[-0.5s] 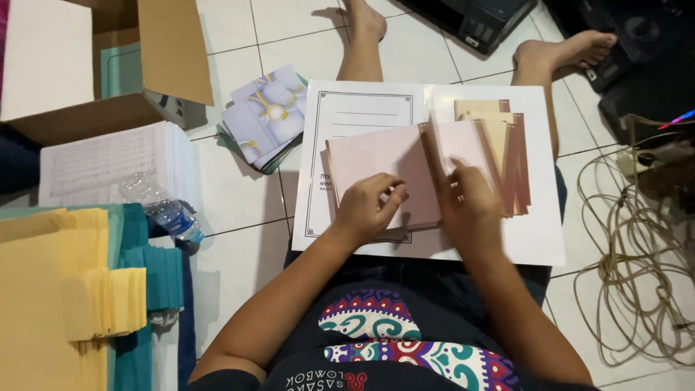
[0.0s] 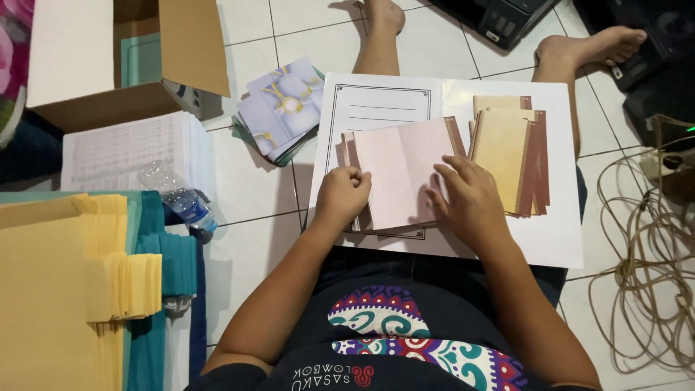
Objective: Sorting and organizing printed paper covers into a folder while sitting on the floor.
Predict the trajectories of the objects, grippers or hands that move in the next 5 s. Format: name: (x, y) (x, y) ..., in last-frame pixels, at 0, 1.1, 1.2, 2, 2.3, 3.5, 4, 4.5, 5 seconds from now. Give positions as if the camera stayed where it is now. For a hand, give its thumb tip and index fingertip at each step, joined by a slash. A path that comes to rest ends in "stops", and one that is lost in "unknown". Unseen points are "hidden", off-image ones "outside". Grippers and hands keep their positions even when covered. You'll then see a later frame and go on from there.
pink and yellow paper cover with brown border: (405, 174) (398, 173) (398, 174) (403, 174) (405, 175) (404, 207) (408, 202) (412, 198) (413, 196)
left hand: (365, 178)/(363, 188) (396, 196)/(389, 162) (398, 197)/(391, 162) (395, 197)/(388, 162) (394, 198)/(389, 166) (379, 92)/(367, 92) (372, 102)/(360, 105) (358, 113)/(351, 119) (357, 102)/(355, 110)
right hand: (426, 190)/(433, 166) (409, 207)/(424, 169) (405, 202)/(412, 165) (399, 196)/(402, 159) (399, 198)/(403, 161) (404, 235)/(405, 189) (405, 229)/(407, 185) (408, 227)/(411, 184) (406, 222)/(411, 178)

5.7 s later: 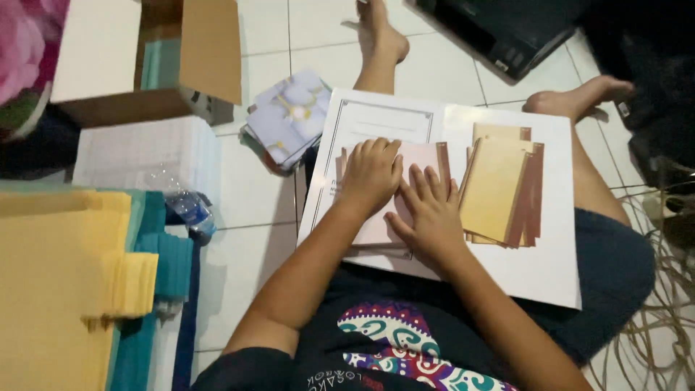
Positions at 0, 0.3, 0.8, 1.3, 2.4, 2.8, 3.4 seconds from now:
pink and yellow paper cover with brown border: (396, 192) (391, 204) (386, 206) stops
folded yellow paper cover with brown border: (496, 191) (496, 191) (496, 191) (496, 191) (496, 191) (477, 176) (470, 166)
left hand: (395, 157)/(398, 141) (380, 170)/(379, 157) (373, 175)/(373, 162) (371, 188)/(374, 164) (386, 201)/(371, 172) (386, 203)/(372, 173) (385, 206)/(379, 180)
right hand: (387, 212)/(397, 179) (399, 226)/(409, 197) (395, 264)/(398, 205) (385, 225)/(397, 195) (408, 208)/(415, 181) (458, 209)/(508, 179) (450, 209)/(460, 171)

